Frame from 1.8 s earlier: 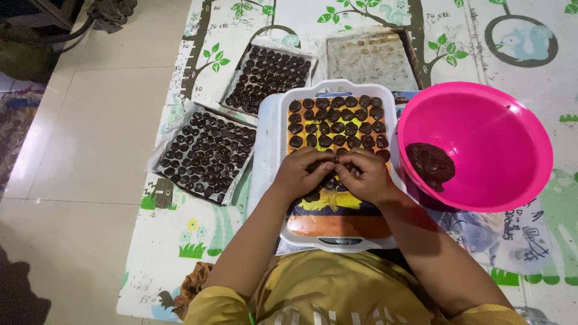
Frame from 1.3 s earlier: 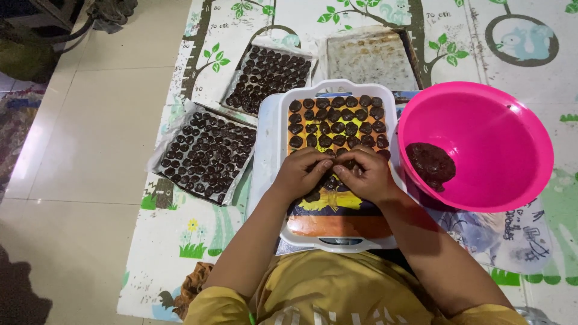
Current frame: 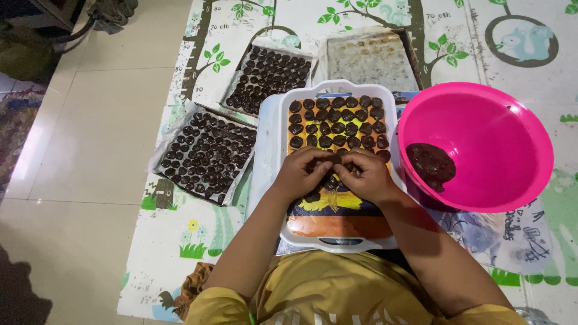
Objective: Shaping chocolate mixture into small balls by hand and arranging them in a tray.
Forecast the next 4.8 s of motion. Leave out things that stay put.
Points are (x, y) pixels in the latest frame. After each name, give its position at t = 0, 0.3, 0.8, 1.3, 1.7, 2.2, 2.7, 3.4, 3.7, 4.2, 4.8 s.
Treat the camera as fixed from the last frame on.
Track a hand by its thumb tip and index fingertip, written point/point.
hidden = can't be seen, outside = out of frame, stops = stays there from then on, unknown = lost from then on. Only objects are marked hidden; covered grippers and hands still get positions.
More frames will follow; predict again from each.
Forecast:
small chocolate dough ball: (335, 160) (334, 162) (336, 161) (335, 164) (333, 164) (332, 162) (332, 164) (334, 192) (326, 198) stops
left hand: (329, 161)/(331, 154) (328, 162)/(332, 155) (329, 162)/(332, 156) (330, 164)/(332, 160) (329, 161)/(332, 158) (325, 157)/(330, 154) (324, 164)/(331, 157) (318, 153)/(323, 149) stops
right hand: (337, 165)/(339, 165) (336, 167)/(339, 161) (339, 164)/(341, 160) (341, 159)/(341, 157) (337, 164)/(337, 162) (336, 165)/(336, 162) (337, 166)/(336, 159) (328, 194)/(330, 196) (325, 195)/(334, 196) (327, 192)/(333, 191) (332, 197)/(334, 194)

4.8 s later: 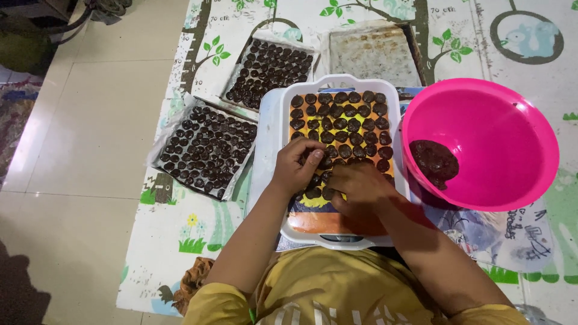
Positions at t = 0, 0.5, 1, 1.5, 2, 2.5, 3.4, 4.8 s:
left hand: (319, 147)/(324, 146) (319, 147)/(325, 145) (320, 149)/(324, 146) (320, 150)/(326, 146) (332, 164)/(338, 147) (330, 158)/(335, 154) stops
right hand: (334, 194)/(336, 191) (333, 192)/(335, 190) (330, 202)/(332, 183) (337, 181)/(327, 167) (340, 161)/(339, 145) (336, 162)/(338, 139) (341, 159)/(336, 149) (347, 154)/(336, 145)

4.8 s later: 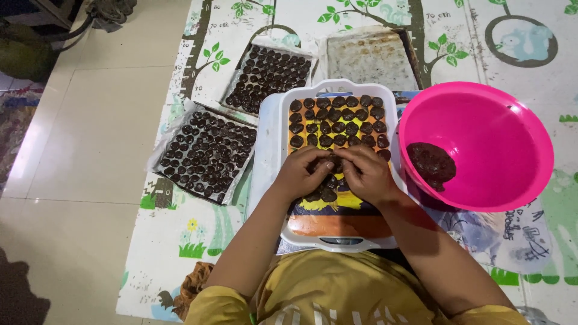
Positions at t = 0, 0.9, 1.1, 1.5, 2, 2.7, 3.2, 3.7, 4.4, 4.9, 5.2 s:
right hand: (345, 157)/(334, 148) (335, 167)/(335, 155) (330, 174)/(332, 157) (330, 175)/(334, 156) (345, 173)/(335, 155) (346, 173)/(334, 156) (341, 160)/(333, 148) (342, 160)/(337, 148) (340, 162)/(337, 154) stops

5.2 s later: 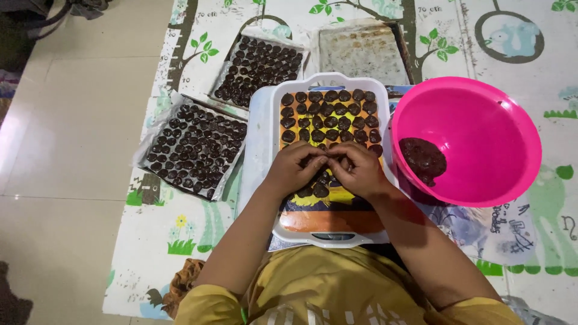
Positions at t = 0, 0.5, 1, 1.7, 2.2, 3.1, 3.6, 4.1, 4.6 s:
small chocolate dough ball: (329, 156) (328, 155) (327, 154) (324, 156) (327, 131) (323, 126) stops
left hand: (324, 155)/(324, 152) (323, 157)/(325, 149) (319, 153)/(325, 153) (327, 161)/(327, 145) (319, 133)/(322, 116) (316, 124)/(322, 119) (316, 127)/(321, 121) (318, 126)/(325, 119) (321, 125)/(326, 115)
right hand: (330, 159)/(327, 149) (334, 155)/(334, 147) (334, 157)/(331, 147) (333, 154)/(328, 145) (337, 133)/(326, 120) (328, 129)/(327, 121) (333, 121)/(332, 116) (328, 129)/(328, 110) (333, 125)/(325, 119)

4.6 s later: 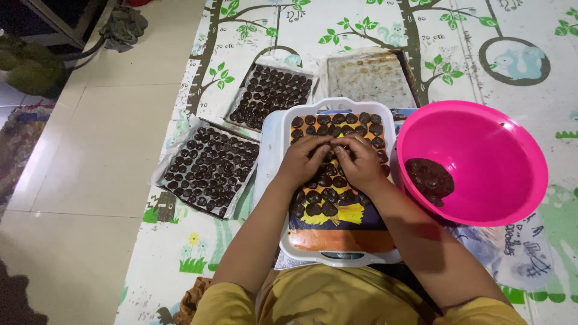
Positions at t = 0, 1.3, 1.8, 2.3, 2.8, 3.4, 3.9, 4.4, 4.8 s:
small chocolate dough ball: (332, 146) (332, 148) (329, 146) (330, 148) (331, 148) (331, 148) (335, 177) (342, 209) (345, 209)
right hand: (339, 145)/(332, 139) (337, 148)/(333, 140) (337, 148)/(336, 142) (332, 150)/(333, 141) (335, 150)/(334, 143) (333, 151)/(330, 138) (342, 176)/(331, 169) (338, 211)/(339, 208) (342, 209)/(340, 205)

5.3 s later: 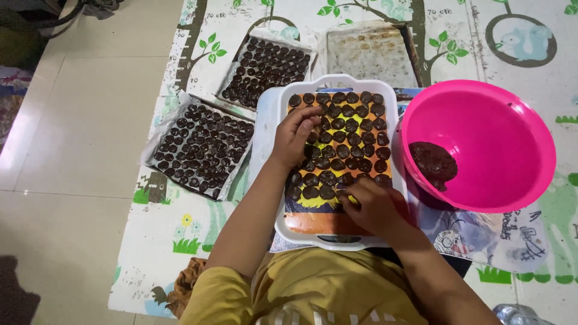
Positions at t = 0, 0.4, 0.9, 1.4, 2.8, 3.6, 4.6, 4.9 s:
pinch of chocolate dough: hidden hidden hidden hidden (434, 119) (343, 146) stops
left hand: (309, 120)/(319, 110) (308, 118)/(320, 109) (308, 121)/(320, 111) (311, 125)/(324, 119) (309, 126)/(325, 121) (320, 125)/(332, 109) (331, 141)/(337, 145) (332, 142)/(335, 146)
right hand: (342, 198)/(346, 194) (342, 197)/(345, 190) (352, 218)/(348, 198) (434, 161)/(431, 154) (435, 120)/(426, 123) (343, 160)/(340, 138) (338, 149)/(336, 135) (338, 150)/(337, 136)

